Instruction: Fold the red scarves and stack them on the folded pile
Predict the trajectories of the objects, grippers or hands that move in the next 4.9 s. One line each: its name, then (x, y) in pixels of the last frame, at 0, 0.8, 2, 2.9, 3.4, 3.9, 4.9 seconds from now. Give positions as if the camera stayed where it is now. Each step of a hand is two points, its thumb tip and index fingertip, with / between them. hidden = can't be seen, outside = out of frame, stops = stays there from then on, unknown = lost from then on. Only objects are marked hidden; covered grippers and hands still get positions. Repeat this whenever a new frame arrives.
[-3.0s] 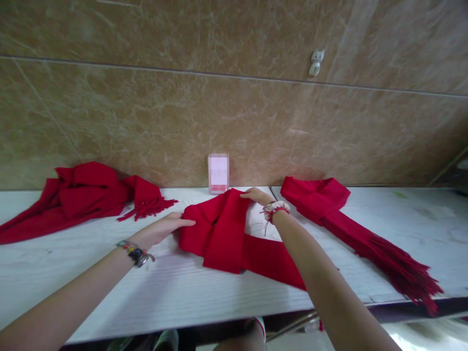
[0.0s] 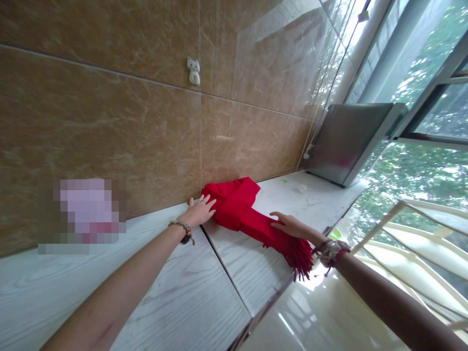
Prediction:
red fringed scarf: (243, 212) (235, 209) (237, 204) (240, 206) (240, 208) (241, 210) (247, 211)
left hand: (213, 210)/(217, 201) (212, 211)/(224, 202) (203, 200)/(209, 195) (229, 216)/(231, 207) (233, 224)/(236, 211) (233, 230)/(237, 213) (241, 227)/(248, 212)
right hand: (271, 224)/(266, 217) (244, 228)/(236, 208) (236, 224)/(229, 220) (241, 195)/(238, 193) (245, 189)/(244, 188) unknown

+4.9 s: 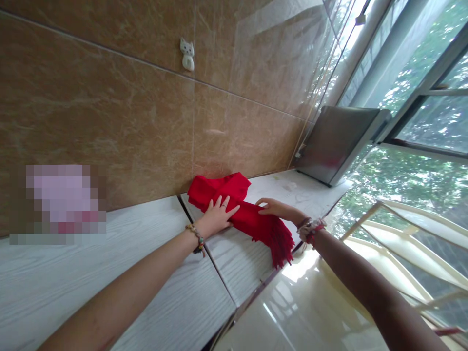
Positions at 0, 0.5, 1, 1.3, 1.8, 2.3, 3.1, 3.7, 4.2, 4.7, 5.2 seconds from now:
left hand: (231, 222)/(239, 207) (229, 227)/(237, 210) (224, 222)/(235, 213) (223, 222)/(234, 213) (224, 223)/(235, 213) (213, 241)/(224, 224) (18, 305)/(38, 277) outside/(15, 291) outside unknown
right hand: (257, 212)/(255, 209) (262, 218)/(256, 210) (277, 227)/(267, 224) (269, 242)/(261, 236) (285, 236)/(281, 239) (254, 241)/(251, 215) (86, 258)/(80, 241) (93, 260)/(88, 253) (92, 259)/(86, 255) outside outside

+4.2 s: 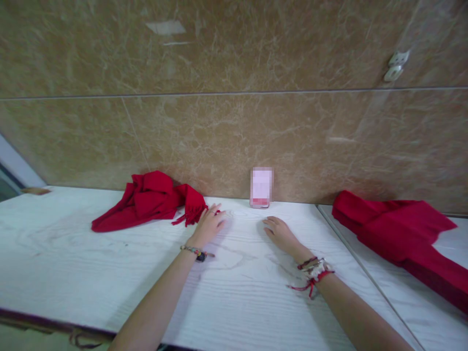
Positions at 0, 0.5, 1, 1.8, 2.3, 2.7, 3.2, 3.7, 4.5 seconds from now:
red fringed scarf: (162, 193) (162, 193) (163, 193) (223, 212) (237, 215) (240, 217) (241, 220) (261, 234) (259, 244)
left hand: (222, 221)/(224, 213) (165, 207)/(151, 203) (163, 207)/(148, 204) (175, 201)/(163, 193) (219, 218)/(219, 202) (220, 219)/(219, 202) (216, 216)/(215, 204) (230, 217)/(233, 209) (244, 231)/(247, 218)
right hand: (266, 228)/(261, 223) (230, 214)/(226, 205) (186, 203)/(195, 188) (296, 218)/(287, 217) (276, 238)/(269, 222) (281, 235)/(272, 232) (273, 244)/(268, 229) (292, 235)/(279, 213) (271, 246)/(258, 229)

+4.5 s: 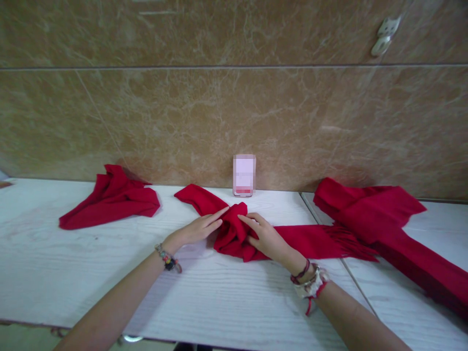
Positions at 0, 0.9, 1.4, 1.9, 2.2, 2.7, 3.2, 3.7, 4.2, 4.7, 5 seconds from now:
red fringed scarf: (235, 232) (237, 238) (238, 237) (237, 239) (237, 241) (239, 241) (233, 235) (233, 237) (238, 233) (249, 235) (247, 221)
left hand: (221, 220)/(227, 207) (223, 225)/(230, 209) (222, 220)/(227, 208) (224, 222)/(231, 210) (224, 222)/(231, 211) (223, 222)/(231, 212) (201, 202)/(207, 196) (229, 207)/(233, 198) (231, 216)/(234, 208) (235, 223)/(247, 208) (202, 200)/(204, 184)
right hand: (249, 234)/(236, 217) (252, 222)/(246, 214) (252, 222)/(249, 213) (253, 224)/(248, 217) (253, 224)/(248, 216) (254, 223)/(247, 214) (263, 211)/(260, 205) (239, 234)/(240, 220) (254, 234)/(244, 216) (261, 218)/(258, 212) (288, 206)/(287, 201)

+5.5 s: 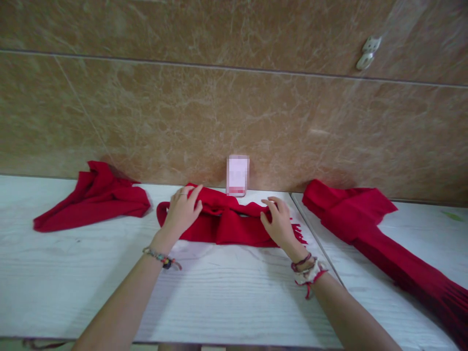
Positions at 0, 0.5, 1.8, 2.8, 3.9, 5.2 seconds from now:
red fringed scarf: (230, 220) (229, 220) (230, 220) (233, 222) (222, 213) (201, 206)
left hand: (196, 201)/(199, 188) (218, 216)/(223, 207) (222, 211)/(224, 197) (227, 211)/(224, 196) (199, 217)/(207, 199) (238, 222)/(235, 214)
right hand: (264, 212)/(261, 203) (243, 241)/(238, 229) (248, 223)/(244, 211) (251, 216)/(251, 222) (257, 217)/(253, 218) (244, 226)/(243, 230)

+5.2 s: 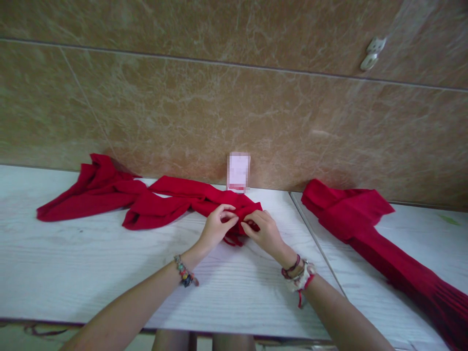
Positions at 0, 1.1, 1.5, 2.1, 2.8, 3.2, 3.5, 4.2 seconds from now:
red fringed scarf: (201, 201) (200, 198) (197, 198) (215, 203) (218, 202) stops
left hand: (237, 218)/(235, 210) (235, 219)/(236, 221) (227, 212)/(228, 215) (197, 191)/(195, 194) (193, 192)/(192, 193) (214, 211)/(213, 209) (212, 207)/(212, 208) (205, 195)/(206, 198)
right hand: (243, 222)/(242, 225) (246, 219)/(242, 222) (255, 215)/(250, 218) (279, 204)/(278, 207) (276, 204)/(273, 199) (246, 224)/(243, 220) (244, 225)/(242, 219) (255, 214)/(249, 218)

